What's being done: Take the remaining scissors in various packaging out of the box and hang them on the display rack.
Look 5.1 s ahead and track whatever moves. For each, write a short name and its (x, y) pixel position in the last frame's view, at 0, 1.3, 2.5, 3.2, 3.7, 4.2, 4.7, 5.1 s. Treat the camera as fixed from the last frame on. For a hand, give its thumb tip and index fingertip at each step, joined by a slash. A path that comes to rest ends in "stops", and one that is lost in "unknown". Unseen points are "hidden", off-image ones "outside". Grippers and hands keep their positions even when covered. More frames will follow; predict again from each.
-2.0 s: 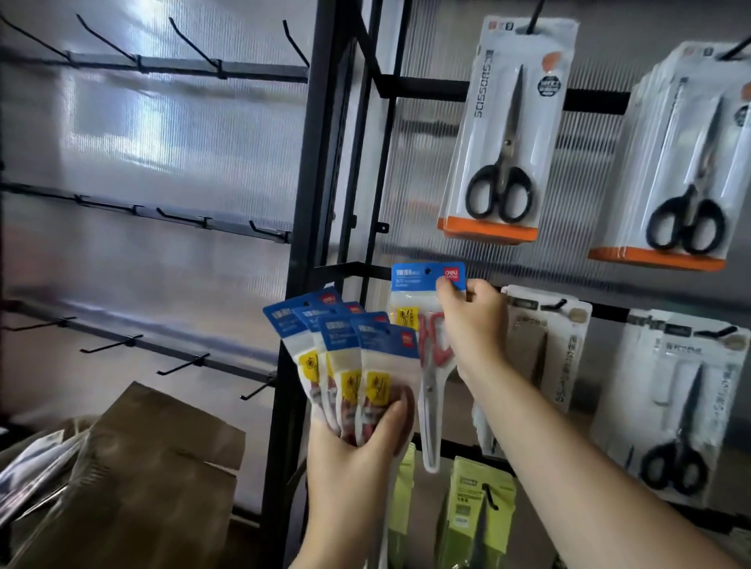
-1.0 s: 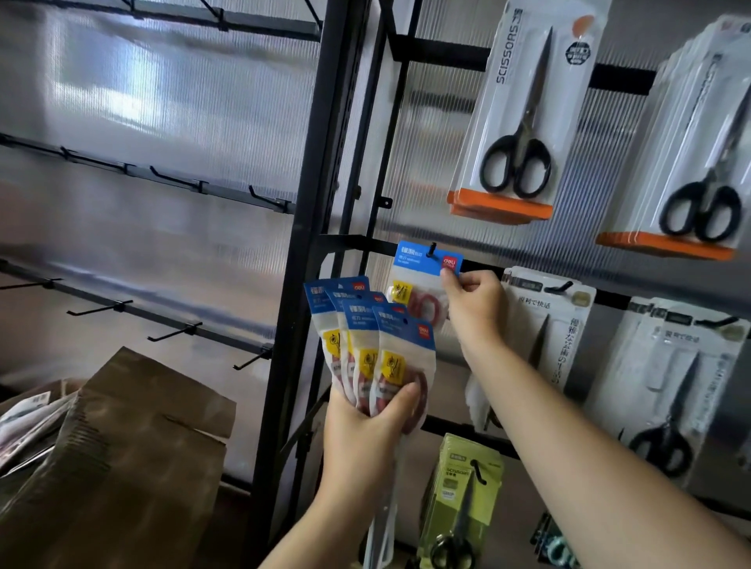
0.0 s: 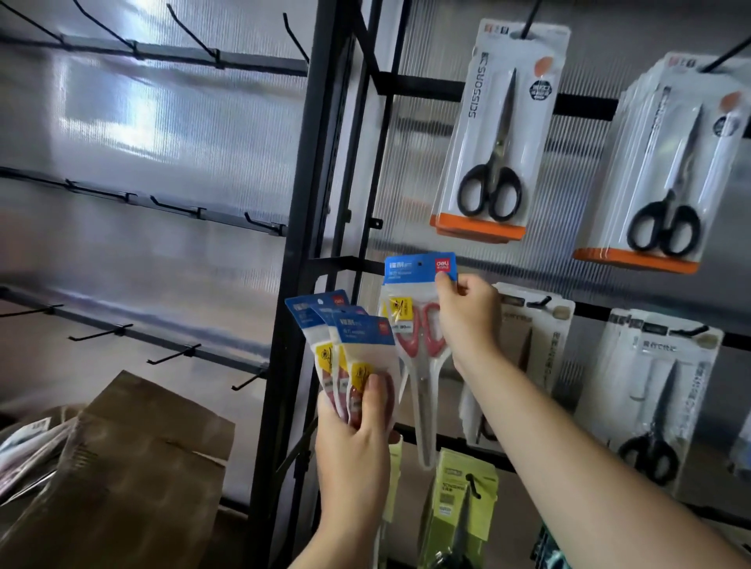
red-handled scissors pack with blue header: (368, 370) (422, 340) (415, 292) hidden hidden hidden hidden hidden
red-handled scissors pack with blue header: (339, 358) (361, 362) (392, 363) (412, 328) (424, 329) hidden hidden hidden
red-handled scissors pack with blue header: (322, 350) (325, 342) (351, 348) (358, 342) (381, 347) (407, 342) (411, 325) (412, 328)
left hand: (376, 372)/(366, 369) (376, 361)/(389, 355) (399, 377)/(408, 376) (360, 360)/(383, 370) (384, 362)/(403, 373) (411, 354)/(421, 358) (406, 363)/(381, 306) (411, 384)/(382, 315)
right hand: (440, 271)/(438, 293) (439, 278)/(447, 279) (416, 308)/(414, 318) (437, 265)/(445, 270) (434, 273)/(443, 280) (421, 291)/(422, 300) (426, 274)/(446, 258) (425, 282)/(440, 267)

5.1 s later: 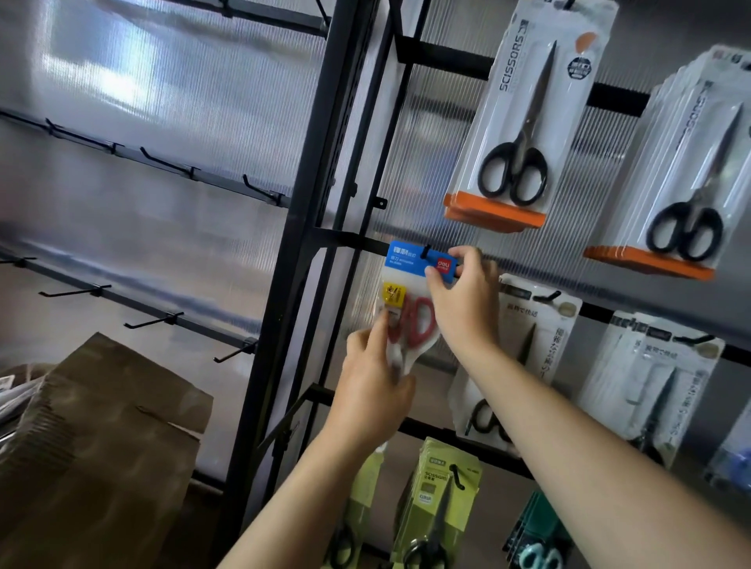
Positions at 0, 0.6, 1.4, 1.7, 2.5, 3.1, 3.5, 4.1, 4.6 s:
red-handled scissors pack with blue header: hidden outside outside outside outside (415, 548) (416, 428) (425, 313) (417, 307)
left hand: (410, 371)/(385, 297) (472, 555)/(474, 483) outside outside outside (411, 472)/(419, 463) (389, 378)/(398, 337) (430, 346)/(428, 274) (425, 367)/(431, 293)
right hand: (432, 267)/(449, 253) (518, 540)/(529, 483) outside outside outside (452, 498)/(451, 493) (446, 369)/(466, 344) (463, 266)/(467, 239) (449, 265)/(455, 242)

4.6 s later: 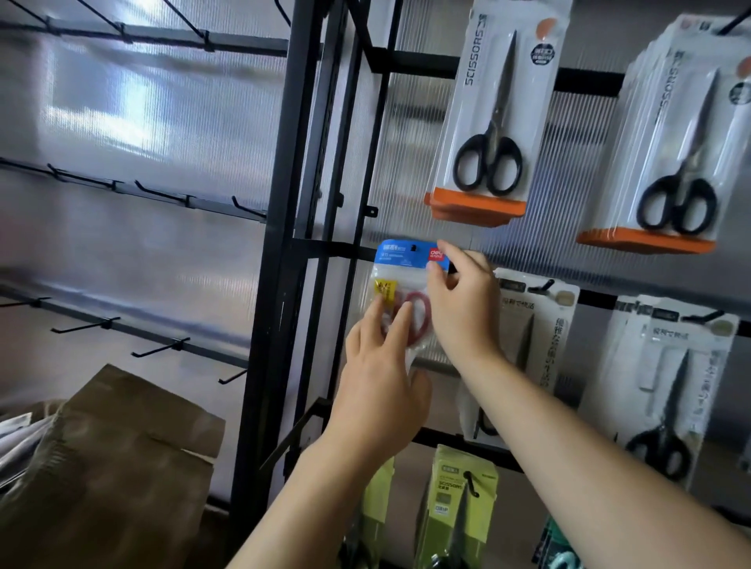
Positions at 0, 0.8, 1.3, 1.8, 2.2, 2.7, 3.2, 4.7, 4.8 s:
red-handled scissors pack with blue header: (407, 307) (402, 325) stops
dark-handled scissors pack with blue header: outside outside outside outside outside outside outside (690, 566) (705, 562)
dark-handled scissors pack with blue header: outside outside outside outside outside outside outside (662, 548) (673, 545)
dark-handled scissors pack with blue header: hidden hidden hidden hidden hidden hidden outside (633, 543) (643, 540)
left hand: (418, 367)/(417, 292) (446, 548)/(451, 476) outside outside outside outside outside outside outside
right hand: (435, 262)/(440, 239) (487, 505)/(488, 457) outside outside outside outside outside outside/(747, 539) outside

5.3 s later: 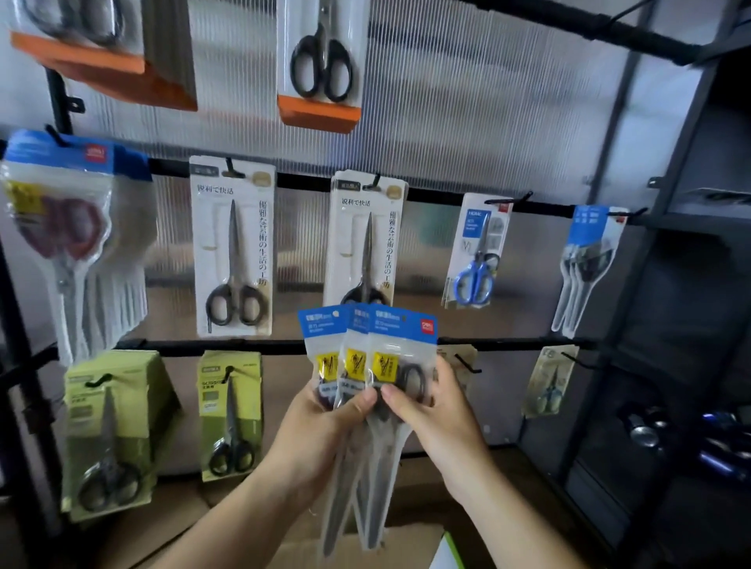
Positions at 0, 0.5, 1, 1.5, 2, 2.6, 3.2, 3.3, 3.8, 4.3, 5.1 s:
dark-handled scissors pack with blue header: (399, 373) (319, 330) (129, 255) (45, 206) (53, 199) (58, 212) hidden hidden hidden hidden hidden
dark-handled scissors pack with blue header: (354, 366) (271, 318) (39, 237) outside outside outside (33, 204) (42, 203) (60, 204) (32, 133) hidden
dark-handled scissors pack with blue header: (326, 364) (239, 319) outside outside outside outside outside outside outside outside (37, 191)
left hand: (373, 396)/(378, 379) (294, 347)/(297, 328) (89, 266)/(91, 246) outside outside outside outside outside outside outside (37, 206)/outside
right hand: (382, 396)/(403, 353) (302, 340)/(334, 309) (144, 246)/(180, 163) (52, 177)/(69, 110) (47, 174)/(79, 116) (51, 190)/(81, 138) (56, 150)/(74, 104) (56, 157)/(76, 113) (59, 160)/(101, 122) (80, 178)/(86, 131) (69, 134)/(64, 101)

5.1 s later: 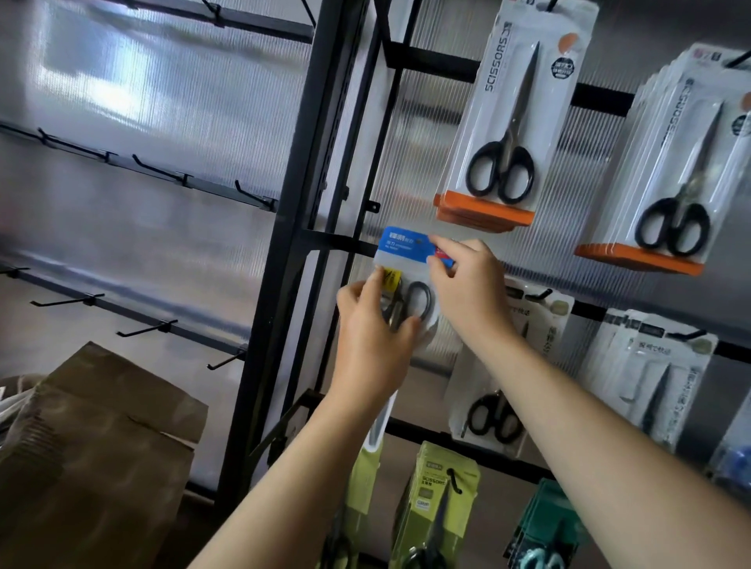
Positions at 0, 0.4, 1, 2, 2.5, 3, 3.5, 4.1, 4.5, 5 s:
left hand: (415, 313)/(390, 264) (413, 319)/(390, 279) (413, 376)/(386, 311) outside outside outside outside outside outside outside
right hand: (436, 255)/(435, 229) (417, 269)/(428, 243) (409, 310)/(438, 257) outside outside outside outside outside outside outside

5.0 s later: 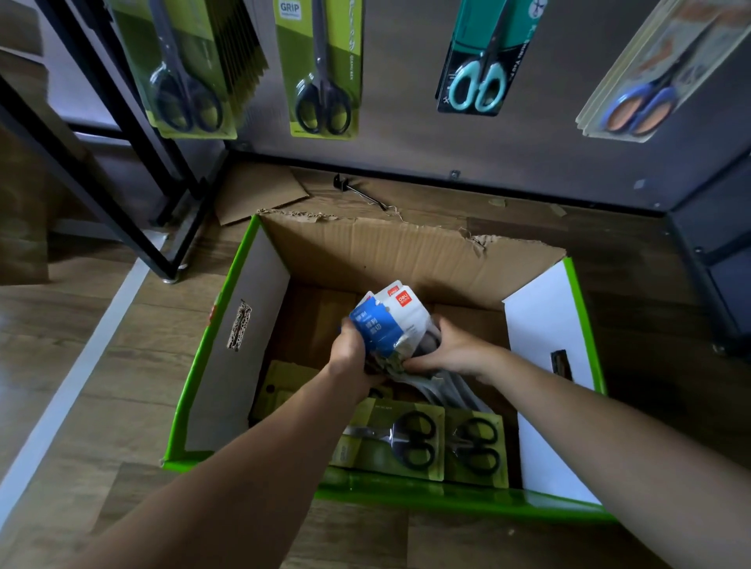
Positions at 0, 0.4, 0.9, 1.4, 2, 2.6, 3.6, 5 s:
gray scissors pack with blue-white card: (401, 328) (436, 285) (520, 201) outside hidden hidden hidden hidden
bunch of gray scissors packs with blue-white cards: (378, 323) (402, 273) (489, 166) outside hidden hidden hidden hidden
left hand: (353, 314)/(372, 325) (371, 268)/(407, 284) (465, 198)/(505, 197) outside unknown
right hand: (401, 367)/(422, 323) (414, 322)/(424, 281) (473, 235)/(478, 206) outside unknown

